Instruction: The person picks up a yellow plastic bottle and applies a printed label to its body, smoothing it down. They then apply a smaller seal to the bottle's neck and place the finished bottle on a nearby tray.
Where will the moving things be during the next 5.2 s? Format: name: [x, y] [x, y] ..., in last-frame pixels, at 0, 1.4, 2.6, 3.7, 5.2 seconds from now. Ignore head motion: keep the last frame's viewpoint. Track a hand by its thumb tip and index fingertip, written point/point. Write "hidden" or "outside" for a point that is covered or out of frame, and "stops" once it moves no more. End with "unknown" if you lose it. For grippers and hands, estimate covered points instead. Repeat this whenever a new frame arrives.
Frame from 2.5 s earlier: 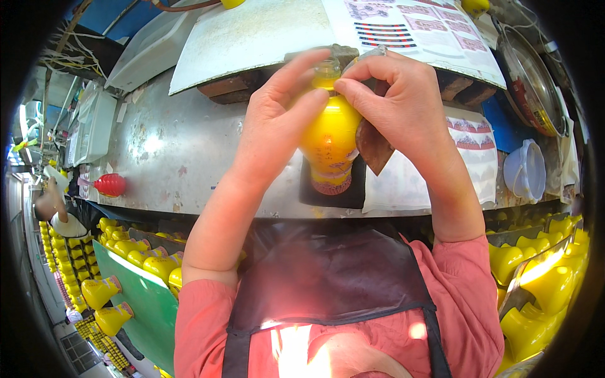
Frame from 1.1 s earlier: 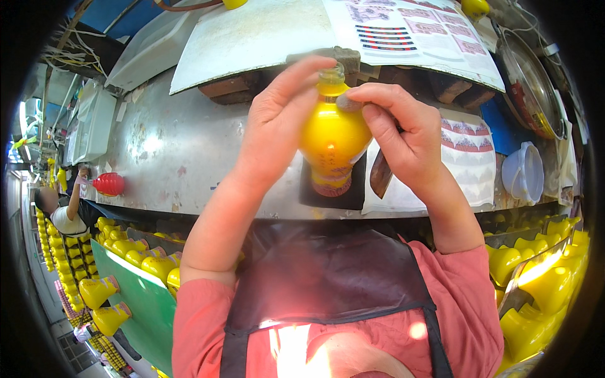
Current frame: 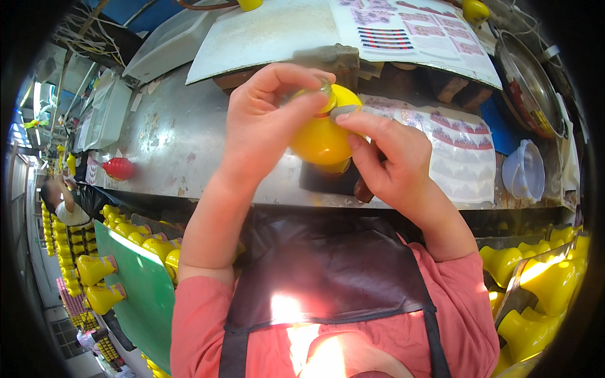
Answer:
brown pointed scraper: [365, 185] [375, 146] [387, 154] [386, 138] [354, 174]
left hand: [325, 98]/[319, 84] [315, 98]/[315, 61] [317, 83]/[320, 67] [313, 93]/[321, 62] [326, 70]/[327, 68]
right hand: [348, 137]/[336, 122] [333, 91]/[332, 81] [347, 95]/[337, 86] [341, 90]/[335, 84] [338, 115]/[323, 97]

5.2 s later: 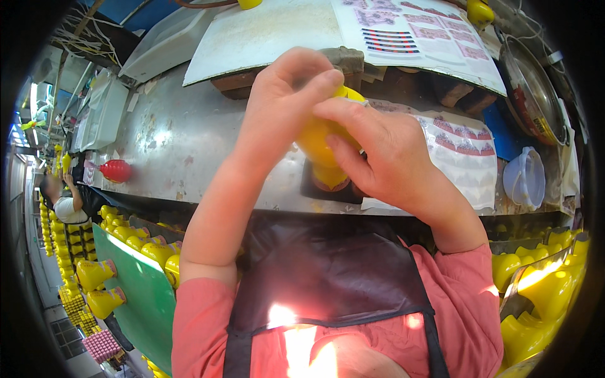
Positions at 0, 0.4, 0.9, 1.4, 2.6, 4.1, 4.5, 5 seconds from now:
yellow vase-shaped bottle: [326, 137] [332, 135] [326, 138] [322, 138] [327, 137] [114, 303] [118, 340] [118, 325]
brown pointed scraper: [359, 189] [382, 175] [377, 186] [366, 200] [379, 188] [346, 165] [336, 113] [333, 124]
left hand: [331, 77]/[332, 74] [338, 96]/[333, 80] [331, 101]/[326, 88] [322, 104]/[317, 89] [315, 124]/[318, 92] [77, 292]/[83, 293] [90, 338]/[99, 344] [100, 329]/[104, 336]
right hand: [343, 125]/[328, 107] [367, 123]/[359, 105] [362, 129]/[349, 115] [353, 138]/[336, 125] [365, 119]/[354, 107] [291, 107]/[277, 111] [283, 79]/[277, 84] [275, 91]/[276, 95]

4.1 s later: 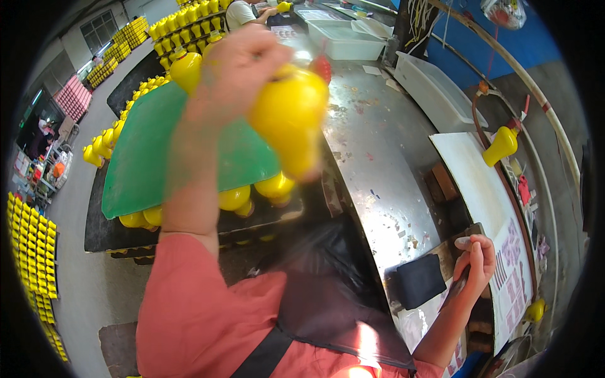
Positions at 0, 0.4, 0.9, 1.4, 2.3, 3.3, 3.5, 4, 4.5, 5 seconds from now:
yellow vase-shaped bottle: [288, 115] [158, 98] [161, 95] [160, 95] [160, 95] [160, 95] [160, 95] [160, 95] hidden hidden
yellow vase-shaped bottle: [501, 146] [501, 146] [501, 146] [501, 146] [499, 146] [450, 264] [449, 263] [449, 263] [451, 257] [451, 255]
brown pointed scraper: [457, 286] [464, 264] [455, 265] [455, 285] [434, 332] [424, 301] [421, 299] [417, 300] [403, 342] [397, 359]
left hand: [284, 55]/[274, 61] [145, 57]/[137, 69] [147, 69]/[138, 75] [275, 6]/outside [512, 132]/[509, 122] [452, 258]/[464, 232] [449, 263]/[452, 237] [444, 264]/[450, 233] [437, 267]/[448, 237] [426, 269]/[439, 240]
right hand: [477, 244]/[472, 237] [473, 225]/[468, 221] [463, 221]/[457, 221] [471, 242]/[454, 242] [443, 303]/[441, 299] [448, 275]/[460, 274] [440, 281]/[466, 277] [430, 281]/[461, 280] [422, 331]/[429, 328] [422, 352]/[430, 349]

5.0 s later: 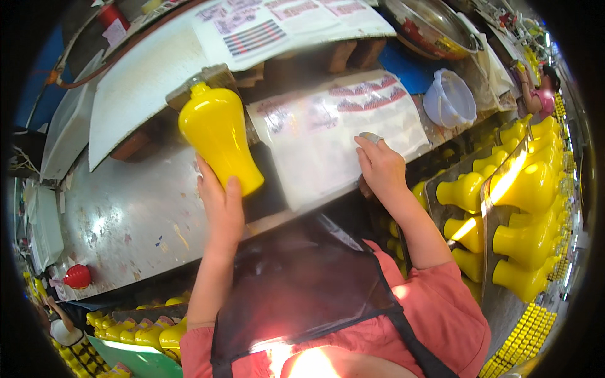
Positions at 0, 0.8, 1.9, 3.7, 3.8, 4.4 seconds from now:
brown pointed scraper: [366, 187] [385, 206] hidden [328, 244] [328, 245] [327, 232]
pink patterned decal strip: [372, 102] [381, 137] [276, 171] [228, 212] [228, 213] [239, 208]
left hand: [235, 179]/[199, 154] [246, 182]/[207, 152] [286, 181]/[279, 167] [195, 205]/[192, 190] [196, 206]/[192, 190] [205, 212]/[189, 195]
right hand: [362, 151]/[360, 139] [381, 169]/[377, 157] [308, 190]/[278, 171] [285, 212]/[289, 207] [287, 211]/[290, 206] [296, 186]/[296, 187]

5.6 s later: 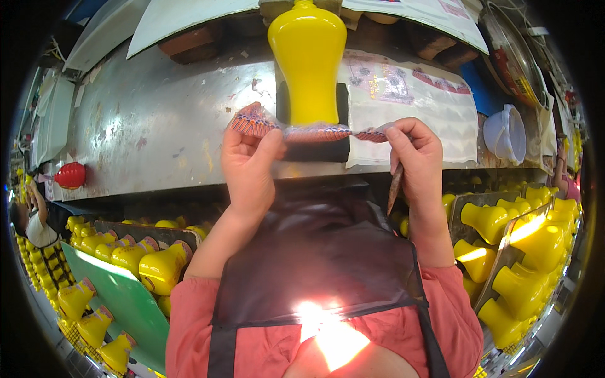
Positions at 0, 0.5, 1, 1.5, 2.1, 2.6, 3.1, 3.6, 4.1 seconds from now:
brown pointed scraper: [395, 187] [386, 159] [373, 144] [352, 163] [356, 162] [391, 179] [415, 190] [418, 184] [421, 180]
pink patterned decal strip: [315, 133] [318, 118] [316, 121] [317, 120] [316, 116] [318, 111] [314, 117] stops
left hand: [274, 132]/[257, 108] [281, 117]/[264, 97] [282, 120]/[264, 98] [305, 119]/[275, 79] [296, 113]/[276, 78] [288, 108]/[270, 74] [239, 137]/[222, 110] [244, 142]/[225, 117] [243, 145]/[229, 118]
right hand: [387, 129]/[384, 132] [374, 107]/[373, 111] [367, 100]/[371, 94] [325, 113]/[343, 69] [338, 112]/[347, 83] [359, 136]/[359, 123] [425, 150]/[426, 135] [429, 147]/[426, 132] [431, 143]/[427, 133]

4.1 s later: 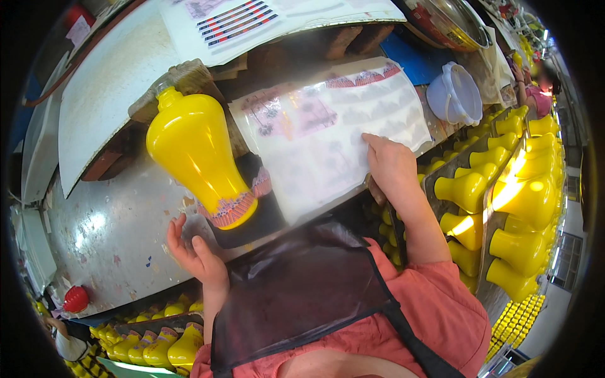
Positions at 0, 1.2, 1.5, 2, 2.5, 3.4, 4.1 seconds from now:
left hand: [194, 239]/[170, 221] [202, 231]/[182, 217] [203, 230]/[184, 216] [204, 230]/[186, 216] [203, 230]/[189, 216] [203, 229]/[195, 216] [198, 228]/[192, 214]

